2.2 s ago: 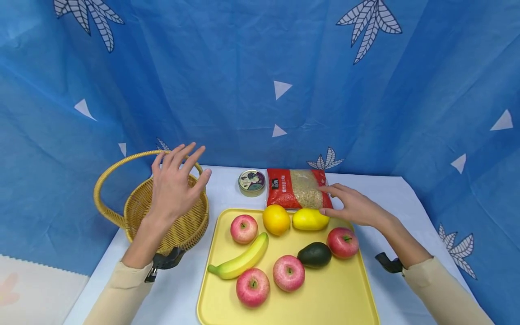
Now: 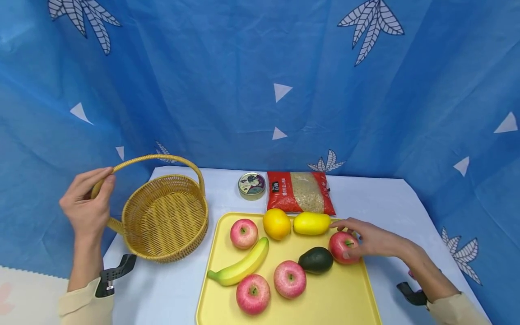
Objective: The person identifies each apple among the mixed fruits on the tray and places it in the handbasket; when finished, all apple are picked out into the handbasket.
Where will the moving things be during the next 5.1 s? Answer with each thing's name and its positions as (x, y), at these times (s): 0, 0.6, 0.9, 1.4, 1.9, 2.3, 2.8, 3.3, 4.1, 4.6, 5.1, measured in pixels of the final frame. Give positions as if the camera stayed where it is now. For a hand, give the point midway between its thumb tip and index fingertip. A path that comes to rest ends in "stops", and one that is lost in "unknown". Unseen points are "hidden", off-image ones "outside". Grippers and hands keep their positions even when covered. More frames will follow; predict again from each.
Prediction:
red apple: (344, 248) (345, 248) (345, 248) (344, 248) (344, 247) (345, 244) (344, 242) (344, 238) (341, 234) (337, 231) (332, 228)
right hand: (338, 242) (340, 250) (340, 249) (339, 248) (339, 247) (340, 244) (338, 243) (338, 242) (334, 236) (330, 234) (326, 230)

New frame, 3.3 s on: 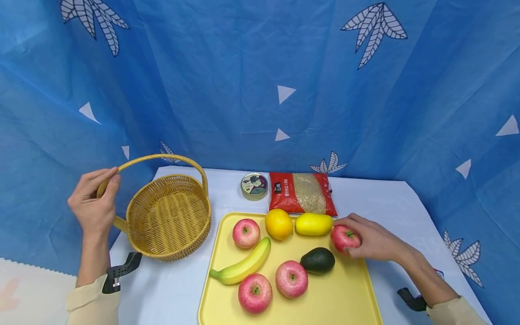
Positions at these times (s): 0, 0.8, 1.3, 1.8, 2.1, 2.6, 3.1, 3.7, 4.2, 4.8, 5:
red apple: (345, 239) (343, 235) (339, 232) (334, 229) (331, 227) (326, 223) (322, 219) (316, 217) (308, 217) (296, 214) (292, 213)
right hand: (339, 243) (336, 237) (332, 235) (328, 231) (324, 229) (320, 224) (316, 220) (310, 219) (301, 218) (289, 215) (285, 214)

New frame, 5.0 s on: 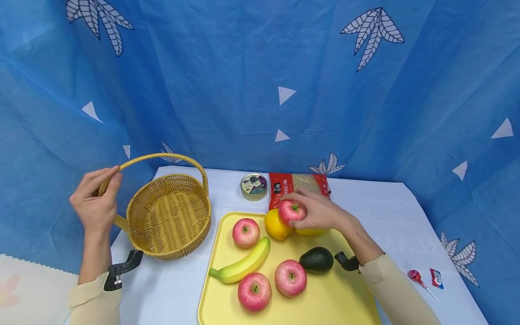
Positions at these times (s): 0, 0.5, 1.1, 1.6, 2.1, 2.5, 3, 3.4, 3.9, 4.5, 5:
red apple: (292, 212) (285, 210) (277, 209) (270, 209) (264, 210) (256, 211) (242, 212) (230, 212) (217, 213) (199, 216) (187, 218)
right hand: (285, 213) (277, 212) (268, 210) (263, 211) (256, 213) (248, 214) (232, 216) (221, 216) (207, 219) (188, 219) (180, 220)

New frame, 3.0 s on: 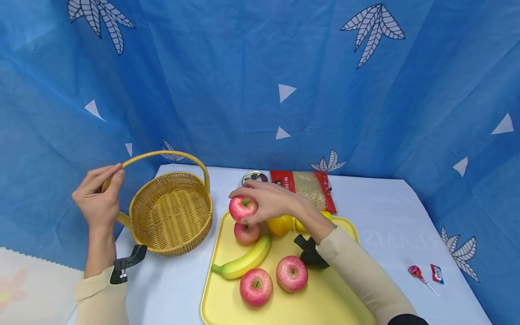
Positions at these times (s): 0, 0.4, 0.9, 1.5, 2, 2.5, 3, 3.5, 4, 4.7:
red apple: (243, 209) (231, 209) (219, 210) (201, 213) (189, 215) (185, 219) (184, 226) (182, 230) stops
right hand: (234, 213) (223, 213) (208, 216) (190, 216) (182, 217) (175, 221) (174, 229) stops

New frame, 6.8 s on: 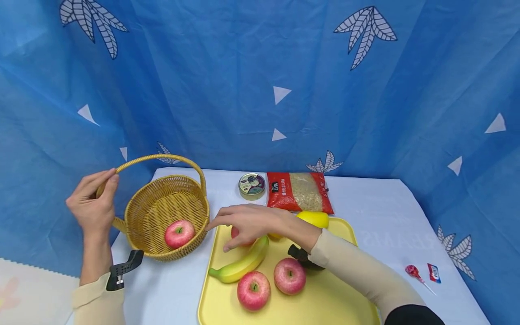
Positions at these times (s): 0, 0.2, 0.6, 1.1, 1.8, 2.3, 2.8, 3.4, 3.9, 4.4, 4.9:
pink-red apple: (289, 276) (289, 276) (289, 276) (289, 276) (289, 276) (289, 276) (289, 276) (289, 276) (281, 275) (278, 274) (276, 278)
right hand: (213, 243) (222, 243) (240, 243) (257, 251) (268, 263) (275, 268) (279, 276) (281, 280) (283, 283) (280, 282) (279, 282)

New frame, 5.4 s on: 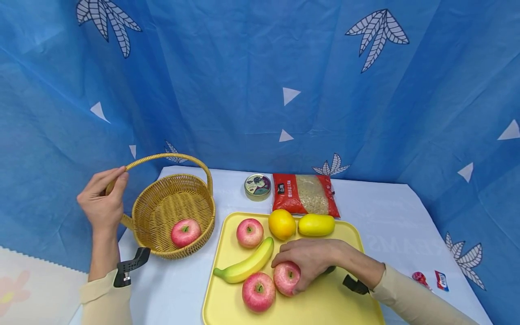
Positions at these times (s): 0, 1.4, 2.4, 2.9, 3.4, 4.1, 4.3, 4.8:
pink-red apple: (288, 278) (286, 276) (286, 274) (285, 273) (285, 272) (281, 266) (280, 264) (277, 259)
right hand: (284, 284) (282, 282) (280, 280) (279, 280) (279, 278) (275, 273) (274, 271) (270, 266)

